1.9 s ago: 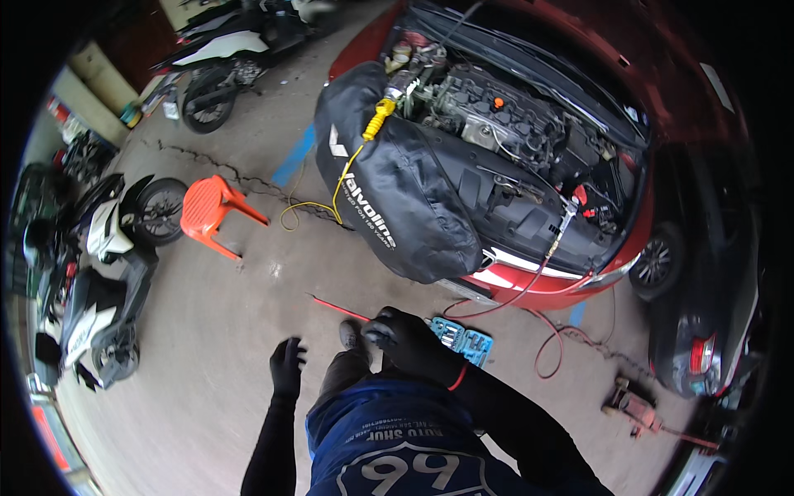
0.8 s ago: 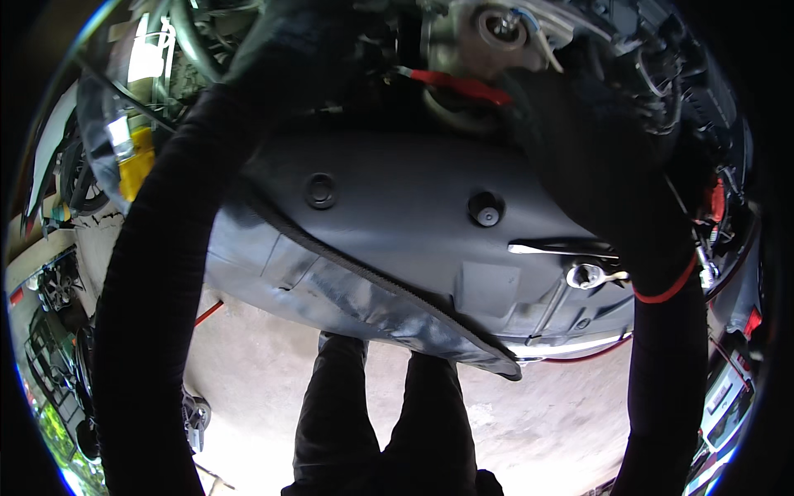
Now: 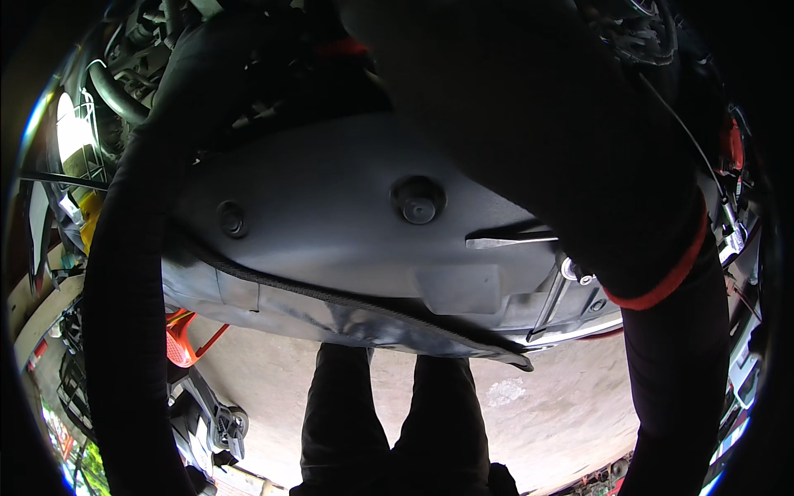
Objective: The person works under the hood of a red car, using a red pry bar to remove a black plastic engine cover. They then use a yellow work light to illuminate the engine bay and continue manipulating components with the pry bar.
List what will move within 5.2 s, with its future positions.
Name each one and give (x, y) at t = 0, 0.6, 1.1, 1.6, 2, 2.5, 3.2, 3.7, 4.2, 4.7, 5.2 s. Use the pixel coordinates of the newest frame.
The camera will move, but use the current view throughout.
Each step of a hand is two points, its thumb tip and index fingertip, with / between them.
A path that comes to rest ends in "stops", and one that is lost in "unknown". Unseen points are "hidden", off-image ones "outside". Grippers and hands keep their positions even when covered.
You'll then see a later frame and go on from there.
red pry tool: (357, 47) (334, 37) (337, 41) (353, 49) (366, 46) (373, 43) (366, 54) (404, 71) (387, 31) outside (337, 50)
left hand: (280, 58)/(276, 35) (281, 43)/(278, 34) (288, 54)/(288, 45) (268, 51)/(284, 17) (285, 41)/(295, 19) (292, 29)/(300, 13) (292, 27)/(293, 18) (292, 31)/(293, 19) (283, 28)/(290, 18) (212, 51)/(207, 49) (174, 34)/(219, 8)
right hand: (431, 67)/(372, 16) (426, 66)/(362, 16) (424, 60)/(361, 9) (423, 57)/(369, 11) (438, 66)/(397, 23) (414, 41)/(394, 23) (418, 54)/(390, 30) (458, 73)/(441, 60) (399, 44)/(418, 32) outside (363, 59)/(339, 31)

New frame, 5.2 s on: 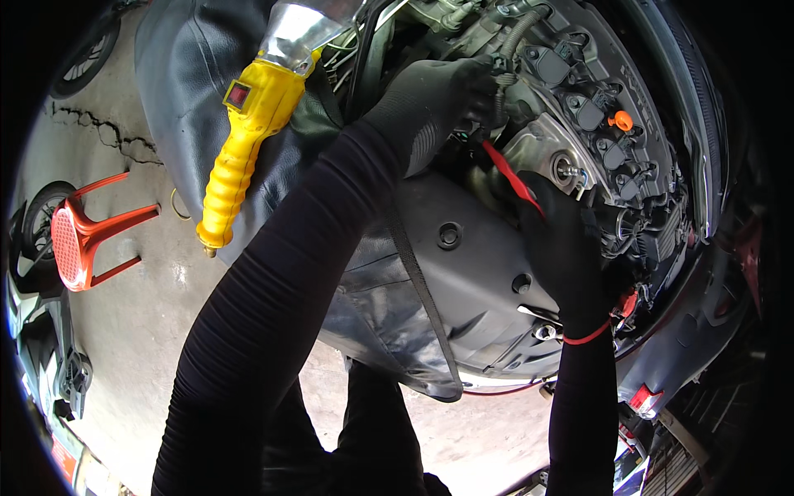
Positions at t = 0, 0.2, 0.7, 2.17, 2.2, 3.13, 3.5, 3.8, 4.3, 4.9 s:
red pry tool: (519, 186) (526, 195) (553, 184) (523, 170) (523, 170) (534, 165) (541, 154) (531, 172) (523, 181) (522, 177)
left hand: (486, 69)/(499, 83) (497, 94)/(507, 79) (465, 136)/(462, 132) (454, 148)/(459, 134) (453, 148)/(457, 134) (459, 144)/(458, 133) (454, 143)/(456, 129) (453, 149)/(463, 125) (464, 133)/(466, 128) (460, 119)/(471, 109)
right hand: (528, 206)/(527, 179) (540, 215)/(535, 190) (556, 202)/(565, 187) (532, 211)/(539, 173) (532, 211)/(538, 172) (543, 181)/(547, 170) (548, 168)/(554, 154) (540, 185)/(541, 177) (534, 187)/(532, 183) (530, 184)/(534, 178)

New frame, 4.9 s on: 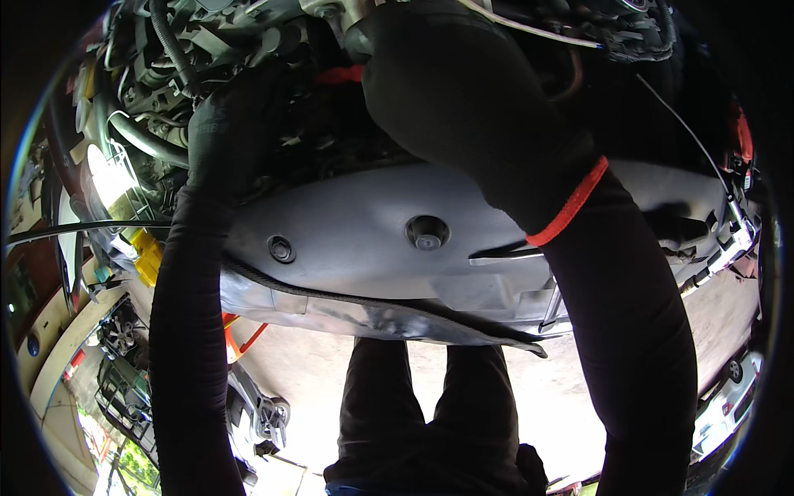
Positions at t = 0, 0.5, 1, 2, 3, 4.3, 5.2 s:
red pry tool: (357, 74) (353, 70) (359, 68) (367, 73) (376, 66) (367, 76) (370, 73)
right hand: (375, 69)/(385, 50) (379, 60)/(402, 44) (382, 66)/(398, 60) (388, 59)/(412, 47) (404, 62)/(423, 62) (390, 59)/(395, 57) (390, 59)/(393, 57)

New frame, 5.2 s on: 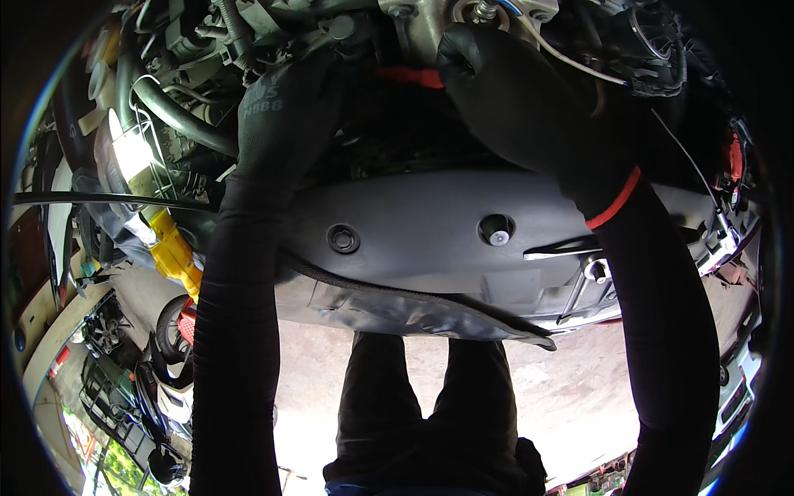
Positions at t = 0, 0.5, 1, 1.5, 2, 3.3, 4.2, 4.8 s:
red pry tool: (432, 78) (434, 77) (411, 76) (404, 74) (438, 87) (429, 80) stops
left hand: (340, 74)/(332, 57) (339, 75)/(333, 57) (341, 74)/(333, 56) (338, 75)/(330, 56) (343, 72)/(355, 50) (337, 71)/(337, 56) stops
right hand: (454, 68)/(454, 67) (456, 69)/(457, 68) (429, 68)/(444, 41) (425, 79)/(455, 58) (466, 86)/(477, 89) (453, 86)/(471, 89) stops

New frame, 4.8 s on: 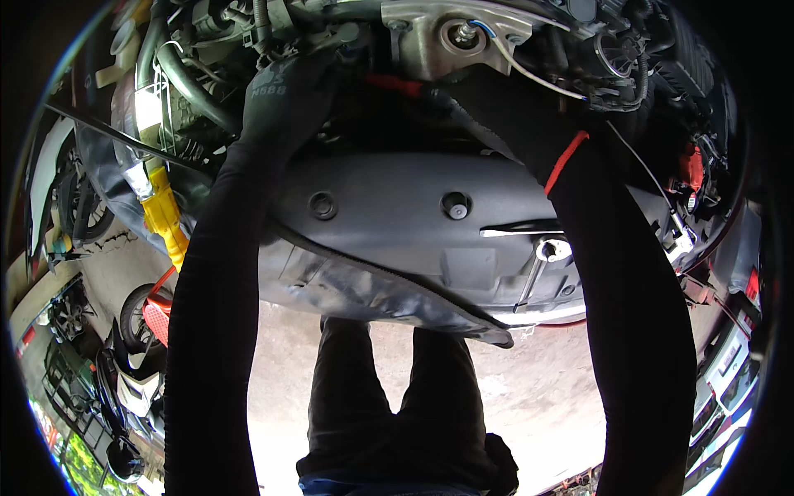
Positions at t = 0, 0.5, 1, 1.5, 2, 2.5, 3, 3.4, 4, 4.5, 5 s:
red pry tool: (413, 88) (412, 87) (427, 101) (421, 105) (417, 97) (419, 93) (419, 96) (420, 95) (420, 98) (424, 97) (427, 98)
left hand: (335, 71)/(333, 60) (329, 74)/(334, 61) (333, 81)/(335, 64) (341, 98)/(347, 75) (329, 92)/(335, 76) (326, 89)/(335, 69) (327, 88)/(337, 62) (331, 87)/(339, 61) (332, 78)/(339, 57) stops
right hand: (437, 94)/(446, 97) (442, 99)/(449, 99) (453, 110)/(456, 116) (440, 116)/(446, 119) (437, 97)/(442, 107) (442, 100)/(454, 105) (477, 125)/(446, 98) (479, 120)/(449, 92) (465, 115)/(443, 97) (449, 110)/(439, 94) (462, 115)/(452, 101)

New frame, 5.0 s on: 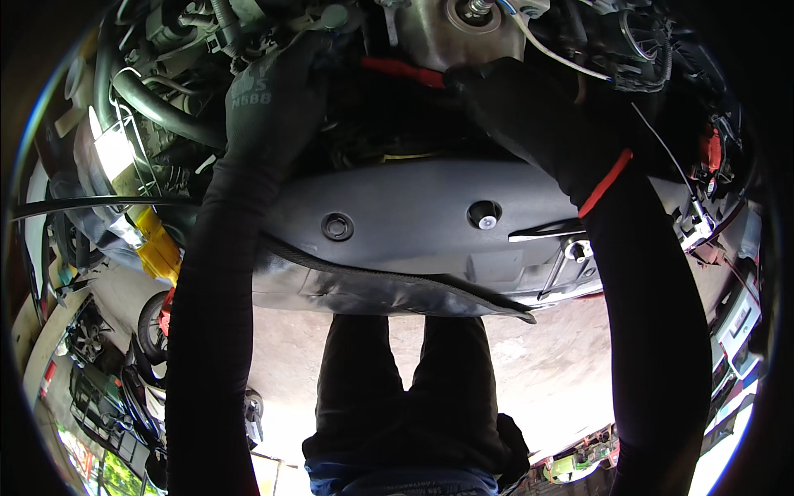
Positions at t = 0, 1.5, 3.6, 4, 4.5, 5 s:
red pry tool: (432, 78) (534, 94) hidden hidden hidden hidden
yellow work light with metal reflector: (141, 223) (149, 221) (550, 225) (538, 229) (542, 235) (549, 245)
left hand: (320, 66)/(321, 44) (181, 242)/(146, 246) (335, 94)/(342, 46) (329, 89)/(328, 62) (319, 84)/(325, 60) (298, 96)/(324, 61)
right hand: (473, 95)/(460, 79) (575, 137)/(565, 107) (494, 296)/(534, 226) (485, 303)/(529, 221) (484, 304)/(527, 228) (494, 317)/(536, 245)

